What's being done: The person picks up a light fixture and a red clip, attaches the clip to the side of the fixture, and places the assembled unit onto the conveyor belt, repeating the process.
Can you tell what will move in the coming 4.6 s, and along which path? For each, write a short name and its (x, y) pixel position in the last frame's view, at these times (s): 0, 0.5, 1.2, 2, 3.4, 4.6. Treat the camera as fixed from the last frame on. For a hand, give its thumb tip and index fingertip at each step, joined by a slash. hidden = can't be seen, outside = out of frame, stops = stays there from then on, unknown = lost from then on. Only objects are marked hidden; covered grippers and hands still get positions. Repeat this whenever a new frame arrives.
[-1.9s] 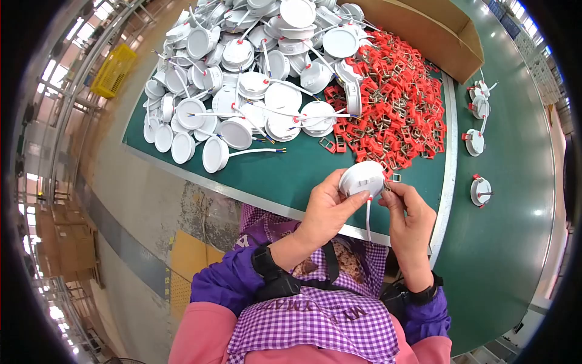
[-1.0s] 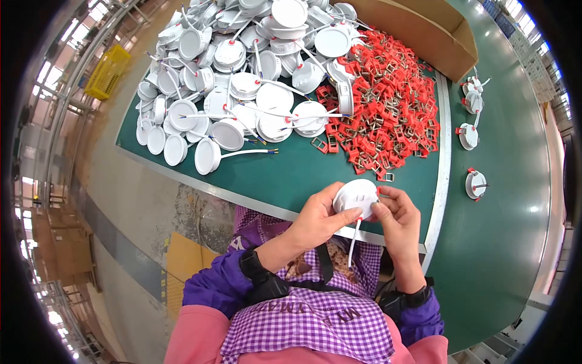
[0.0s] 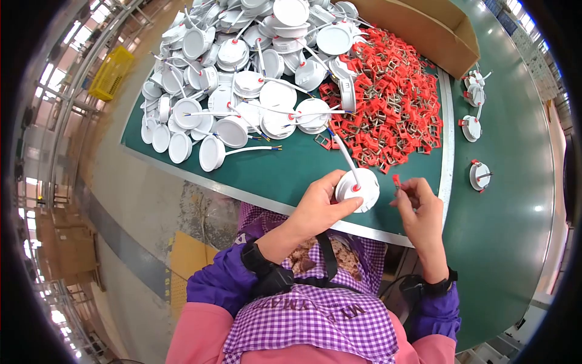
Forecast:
white round light fixture: (358, 189) (361, 185) (369, 200) (477, 186) stops
white round light fixture: (212, 153) (212, 153) (212, 153) (213, 150) (346, 178) (349, 202)
red spring clip: (397, 182) (383, 184) (392, 194) hidden hidden hidden
red spring clip: hidden hidden hidden hidden (366, 174) (370, 198)
left hand: (361, 201)/(361, 182) (365, 199)/(361, 184) (369, 217)/(372, 199) (220, 163)/(209, 138) (352, 191)/(347, 170) (354, 215)/(355, 195)
right hand: (400, 192)/(404, 188) (386, 200)/(388, 193) (387, 211)/(396, 185) (499, 196)/(504, 192) (370, 190)/(374, 183) (371, 211)/(373, 189)

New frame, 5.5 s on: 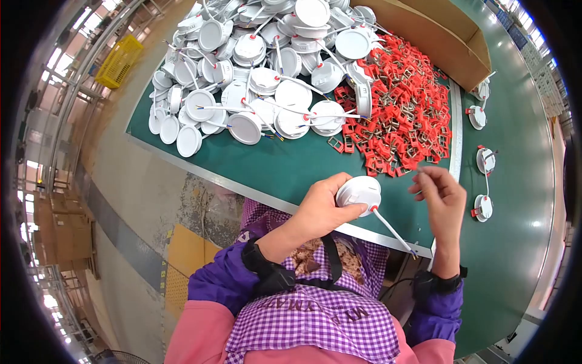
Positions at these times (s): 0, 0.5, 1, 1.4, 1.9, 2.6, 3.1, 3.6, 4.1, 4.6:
white round light fixture: (359, 195) (362, 194) (363, 207) (411, 206) (477, 215) (476, 203) stops
white round light fixture: (363, 100) (363, 100) (363, 100) (363, 100) (367, 101) (371, 187) (372, 187) (375, 187) (374, 189) (366, 204)
red spring clip: hidden hidden hidden (391, 213) (468, 216) (467, 204) stops
red spring clip: (414, 167) (383, 187) (392, 198) (434, 194) hidden hidden hidden hidden hidden hidden
red spring clip: hidden hidden hidden hidden hidden (413, 183) (393, 192) (396, 181) (395, 185) (386, 203)
left hand: (363, 207)/(362, 192) (373, 208)/(371, 189) (376, 224)/(379, 203) (382, 202)/(385, 172) (359, 95)/(367, 89) (366, 191)/(364, 180) (374, 197)/(370, 181) (376, 199)/(376, 180) (375, 202)/(375, 185) (369, 213)/(369, 203)
right hand: (423, 176)/(418, 171) (388, 207)/(389, 196) (391, 215)/(395, 190) (433, 207)/(432, 191) (476, 196)/(478, 188) (411, 192)/(414, 191) (392, 202)/(395, 197) (396, 201)/(400, 193) (393, 201)/(398, 198) (386, 214)/(392, 193)

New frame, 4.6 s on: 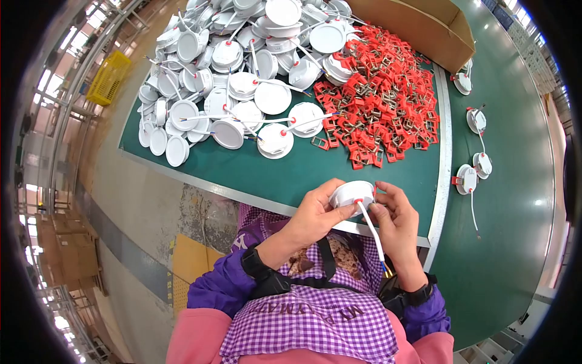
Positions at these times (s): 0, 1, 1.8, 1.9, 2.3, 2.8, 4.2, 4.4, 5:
white round light fixture: (353, 197) (334, 194) (351, 192) (351, 192) (354, 192) (359, 192) (496, 211) stops
white round light fixture: (275, 140) (275, 140) (275, 140) (275, 140) (275, 140) (275, 140) (285, 142) (305, 153) (313, 150)
red spring clip: hidden (387, 181) (374, 190) (375, 188) (370, 184) (378, 184) hidden hidden hidden
left hand: (355, 206)/(355, 195) (333, 201)/(338, 179) (361, 205)/(357, 186) (361, 205)/(358, 185) (362, 205)/(359, 188) (364, 205)/(365, 185) (285, 156)/(284, 124) (308, 169)/(299, 134) (323, 169)/(315, 129)
right hand: (374, 205)/(379, 183) (394, 185)/(396, 180) (372, 202)/(375, 192) (371, 204)/(375, 192) (381, 203)/(380, 192) (378, 203)/(381, 195) (500, 204)/(503, 198) (478, 191)/(479, 187) (411, 167)/(414, 163)

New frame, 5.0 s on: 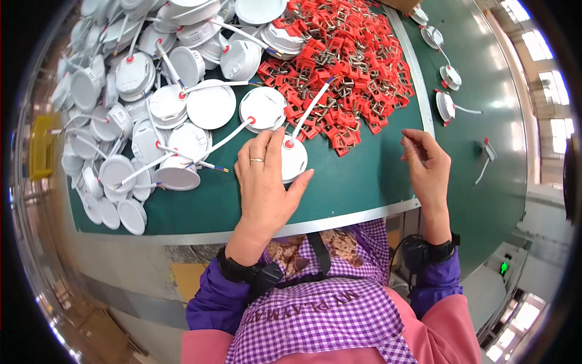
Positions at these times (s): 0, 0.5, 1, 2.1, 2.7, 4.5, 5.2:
left hand: (304, 174)/(281, 132) (306, 174)/(292, 135) (299, 166)/(287, 133) stops
right hand: (404, 140)/(405, 134) (374, 293)/(373, 293) (371, 281)/(372, 277) (358, 270)/(360, 265) (353, 271)/(354, 267) (342, 283)/(342, 280) (343, 290)/(342, 287)

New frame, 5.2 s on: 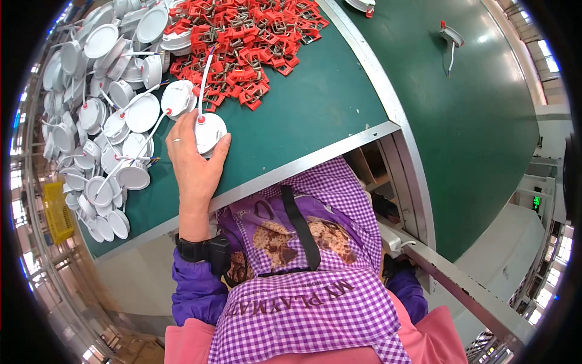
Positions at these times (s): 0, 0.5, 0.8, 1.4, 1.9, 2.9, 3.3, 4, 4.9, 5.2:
white round light fixture: (208, 134) (208, 133) (209, 136) (195, 144) (190, 143) (180, 135) (204, 120) (211, 129) (207, 159) (184, 168)
red spring clip: hidden hidden hidden hidden (256, 46) (294, 84) (273, 66) (226, 95) (232, 146) (210, 160)
left hand: (224, 137)/(194, 110) (225, 140)/(191, 110) (226, 142)/(195, 118) (217, 149)/(183, 121) (209, 148)/(177, 123) (153, 127)/(182, 114) (194, 119)/(195, 120) (228, 133)/(211, 116) (217, 176)/(208, 150) (178, 173)/(186, 147)
right hand: (375, 282)/(374, 279) (378, 277)/(377, 274) (381, 261)/(379, 257) (295, 118)/(293, 108) (254, 50)/(250, 42) (325, 95)/(306, 83) (284, 76)/(278, 64) (243, 116)/(236, 103) (252, 72)/(242, 61) (245, 82)/(239, 68)

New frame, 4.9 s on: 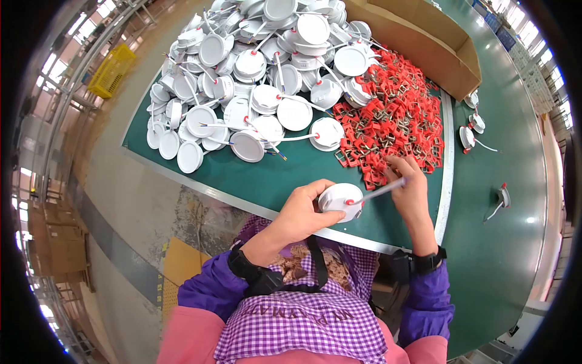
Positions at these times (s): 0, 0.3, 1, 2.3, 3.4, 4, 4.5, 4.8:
white round light fixture: (341, 202) (333, 202) (351, 196) (361, 196) (371, 216) (472, 215) stops
white round light fixture: (326, 134) (326, 134) (326, 134) (326, 134) (326, 134) (330, 140) (338, 178) (347, 188)
red spring clip: (388, 169) (381, 169) (375, 190) (380, 189) (394, 207) hidden hidden hidden
red spring clip: hidden hidden hidden hidden hidden hidden (391, 173) (397, 185)
left hand: (342, 217)/(343, 197) (335, 206)/(339, 188) (357, 199)/(356, 183) (364, 204)/(362, 185) (377, 226)/(380, 207) (308, 133)/(317, 134) (324, 159)/(328, 152) (348, 190)/(342, 164)
right hand: (388, 172)/(388, 160) (379, 171)/(382, 161) (377, 200)/(383, 195) (384, 210)/(387, 200) (392, 221)/(397, 199) (472, 210)/(476, 205) (392, 182)/(393, 177) (397, 189)/(399, 186)

